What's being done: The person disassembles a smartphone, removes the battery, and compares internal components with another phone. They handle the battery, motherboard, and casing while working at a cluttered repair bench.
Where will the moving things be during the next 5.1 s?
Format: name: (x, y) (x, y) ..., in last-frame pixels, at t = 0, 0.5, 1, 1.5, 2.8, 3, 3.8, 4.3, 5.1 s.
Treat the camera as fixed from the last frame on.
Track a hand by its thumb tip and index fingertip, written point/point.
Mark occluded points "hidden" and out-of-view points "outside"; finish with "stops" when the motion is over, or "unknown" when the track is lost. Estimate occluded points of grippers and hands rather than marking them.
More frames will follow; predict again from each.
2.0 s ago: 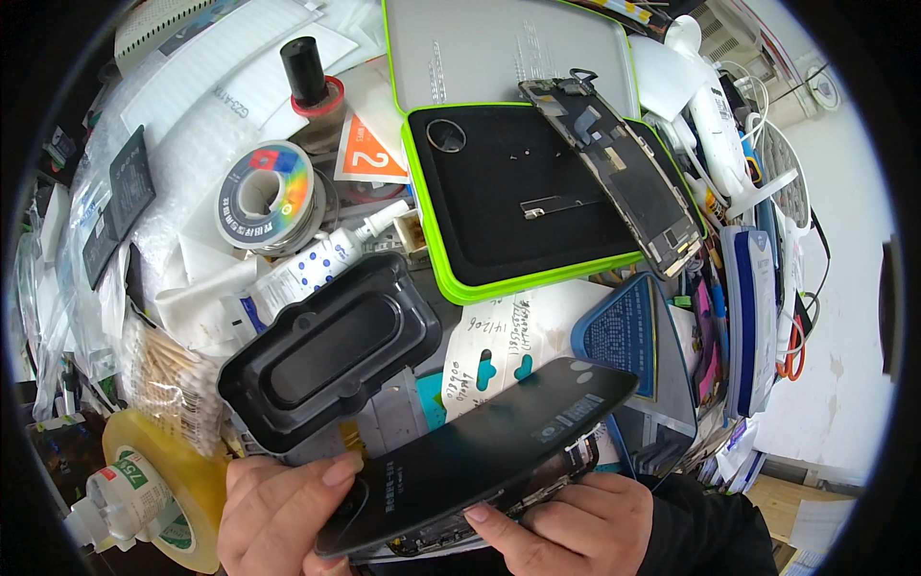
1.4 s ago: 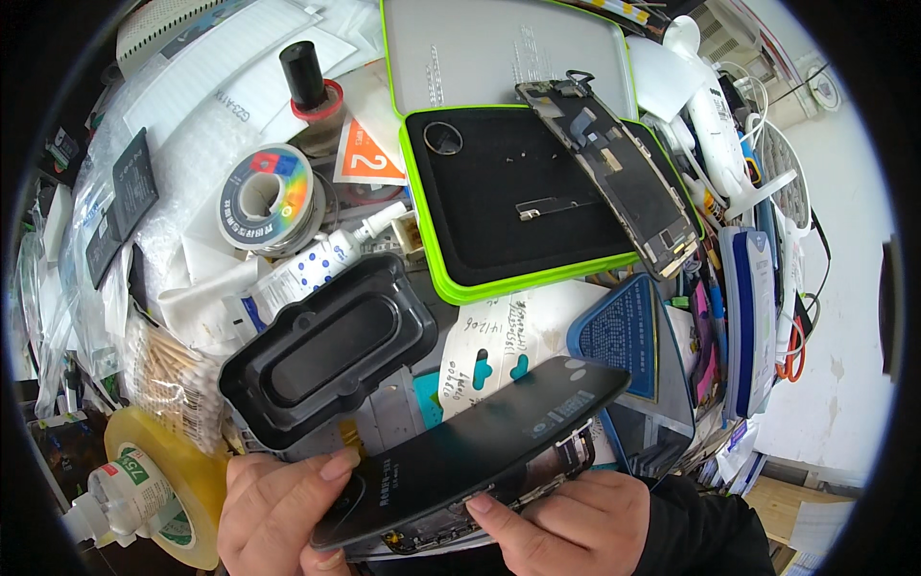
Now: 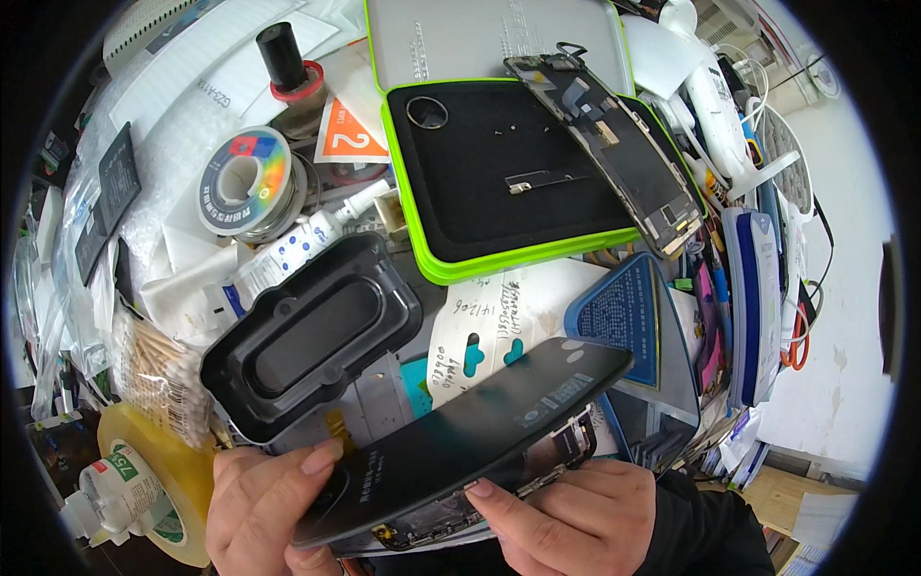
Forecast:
replacement phone screen with black front and stickered blue-grey back: (460, 439) (463, 437) (460, 435) (459, 435) (458, 433) (458, 433) (457, 431) (458, 433) (416, 428)
left hand: (329, 553)/(309, 450) (331, 554)/(304, 451) (323, 548)/(304, 449) (325, 548)/(310, 454) (324, 549)/(311, 452) (323, 550)/(312, 451) (322, 550)/(314, 458) (330, 544)/(324, 462) (286, 515)/(317, 446)
right hand: (518, 503)/(471, 481) (520, 499)/(473, 481) (514, 501)/(472, 483) (499, 504)/(452, 486) (499, 500)/(466, 497) (498, 502)/(463, 496) (492, 497)/(462, 488) (486, 522)/(480, 517) (537, 553)/(524, 533)

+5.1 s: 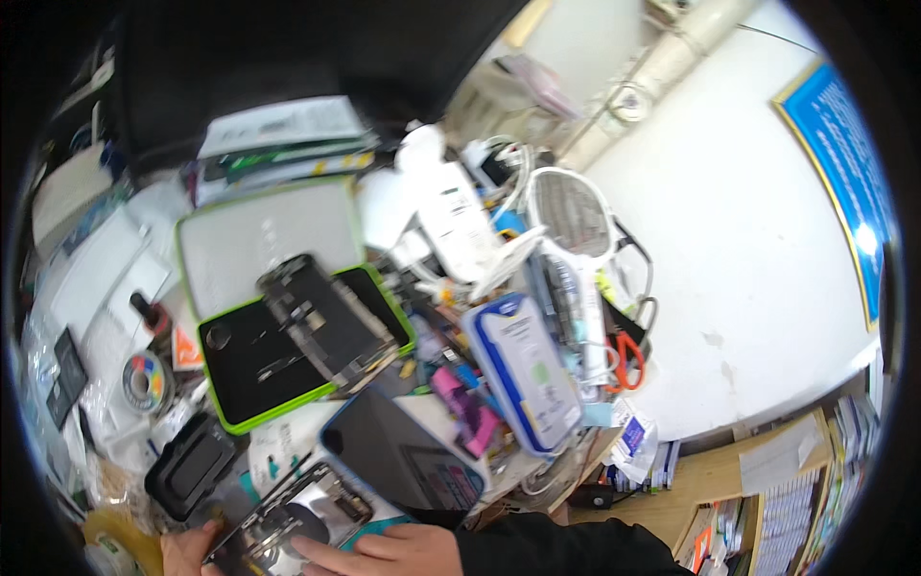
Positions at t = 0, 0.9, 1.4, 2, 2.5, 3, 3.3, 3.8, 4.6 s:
replacement phone screen with black front and stickered blue-grey back: (259, 507) (254, 476) (259, 478) (264, 487) (270, 491) (260, 495) (260, 497) (260, 503) (261, 513)
open phone chassis with white 85 label: hidden hidden hidden hidden (606, 269) (463, 435) (429, 445) (416, 439) (417, 440)
flat black phone part: hidden (555, 296) (570, 296) (576, 291) (575, 303) stops
left hand: (204, 555)/(213, 520) (198, 537)/(206, 522) (201, 539)/(208, 528) (207, 544)/(209, 518) (215, 547)/(216, 520) (209, 551)/(207, 520) (209, 554)/(207, 521) (208, 556)/(205, 524) (208, 561)/(207, 523)
right hand: outside/(333, 562) (544, 336)/(564, 297) (580, 321)/(594, 301) (581, 334)/(605, 288) (624, 312)/(635, 271) (529, 404)/(467, 436) (487, 404)/(440, 440) (492, 468)/(484, 398) (455, 472)/(417, 432)

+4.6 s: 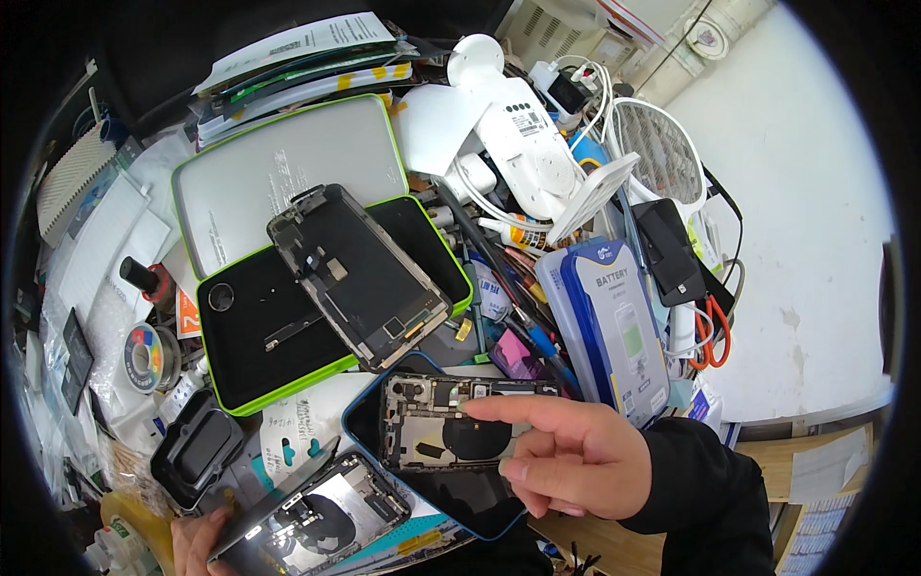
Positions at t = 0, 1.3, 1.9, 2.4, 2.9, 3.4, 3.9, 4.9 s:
replacement phone screen with black front and stickered blue-grey back: (276, 498) (278, 495) (277, 497) (277, 498) (302, 504) (307, 508) (300, 504) (286, 479)
open phone chassis with white 85 label: (469, 423) (454, 455) (456, 448) (458, 449) (473, 449) (481, 446) (459, 452) (459, 452)
left hand: (211, 554)/(217, 508) (215, 555)/(217, 508) (214, 556)/(217, 508) (212, 557)/(215, 509) (236, 567)/(221, 518) (230, 560)/(216, 510) (222, 552)/(206, 503) (322, 574)/(212, 511)
right hand: (513, 471)/(470, 409) (466, 442)/(466, 433) (486, 481)/(470, 460) (476, 506)/(468, 470) (495, 496)/(475, 467) (511, 501)/(489, 469) (505, 516)/(480, 481) outside/(318, 525)

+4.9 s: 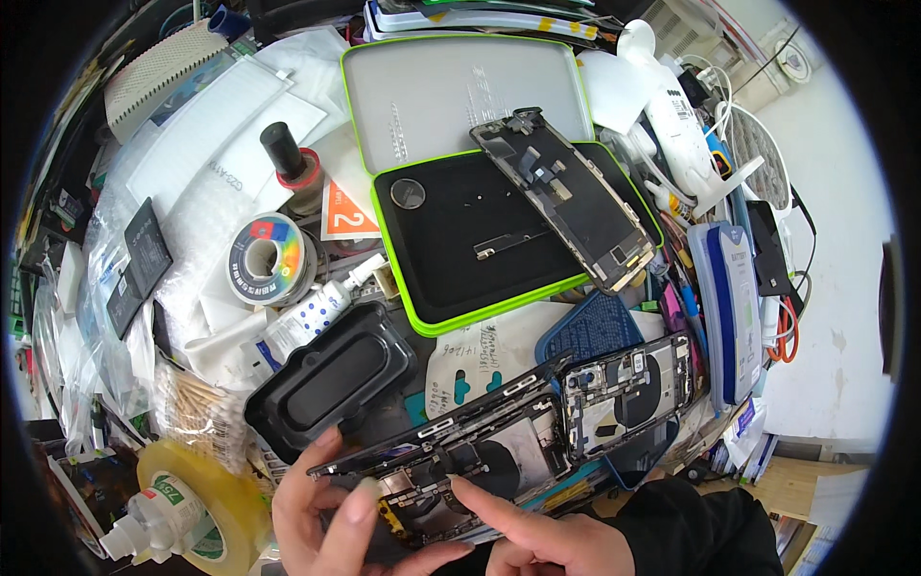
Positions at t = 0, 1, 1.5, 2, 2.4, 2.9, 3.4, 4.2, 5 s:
left hand: (449, 539)/(353, 470) (449, 531)/(406, 482) (449, 530)/(406, 481) (453, 533)/(409, 482) (455, 533)/(404, 478) stops
right hand: outside/(462, 480) outside/(460, 480) outside/(463, 483) outside/(466, 491) outside/(462, 490) outside/(465, 480) outside/(462, 478) outside/(481, 484) outside/(485, 477)

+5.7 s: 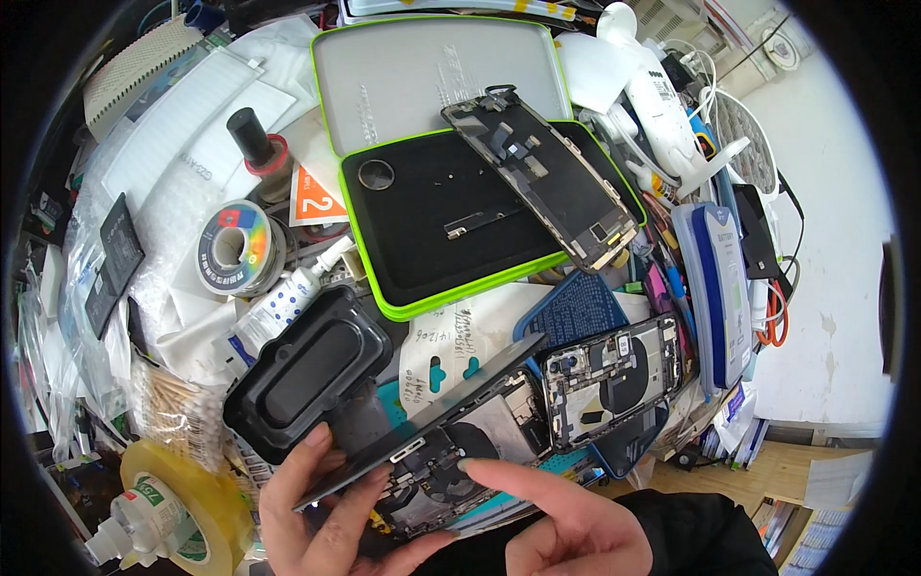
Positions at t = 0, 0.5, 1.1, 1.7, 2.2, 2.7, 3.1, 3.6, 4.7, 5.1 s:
replacement phone screen with black front and stickered blue-grey back: (424, 423) (415, 424) (484, 177) (413, 222) stops
left hand: (437, 528)/(379, 468) (440, 527)/(375, 469) (444, 523)/(385, 472) (441, 527)/(397, 471) (436, 528)/(417, 481) (434, 535)/(420, 496) (432, 533)/(422, 498) (433, 528)/(421, 487) (411, 531)/(396, 492) (411, 528)/(400, 490)
right hand: (535, 575)/(474, 469) (515, 420)/(473, 372) (557, 209)/(528, 228) (571, 289)/(531, 223) (517, 534)/(504, 511) (476, 515)/(452, 489) (464, 508)/(446, 488) (521, 507)/(508, 484) (611, 413)/(618, 390) (610, 417)/(617, 395)

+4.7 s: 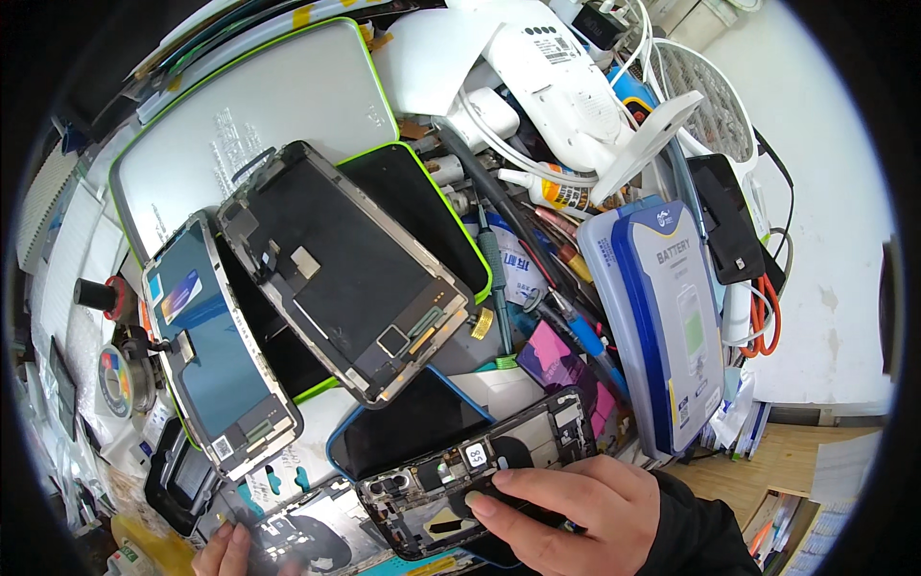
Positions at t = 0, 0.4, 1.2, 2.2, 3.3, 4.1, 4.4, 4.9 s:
right hand: (501, 500)/(482, 495) (501, 503)/(483, 500) (500, 500)/(482, 500) (525, 515)/(499, 494) (518, 514)/(484, 501) (506, 515)/(481, 507) (504, 512)/(477, 507) (506, 504)/(480, 501)

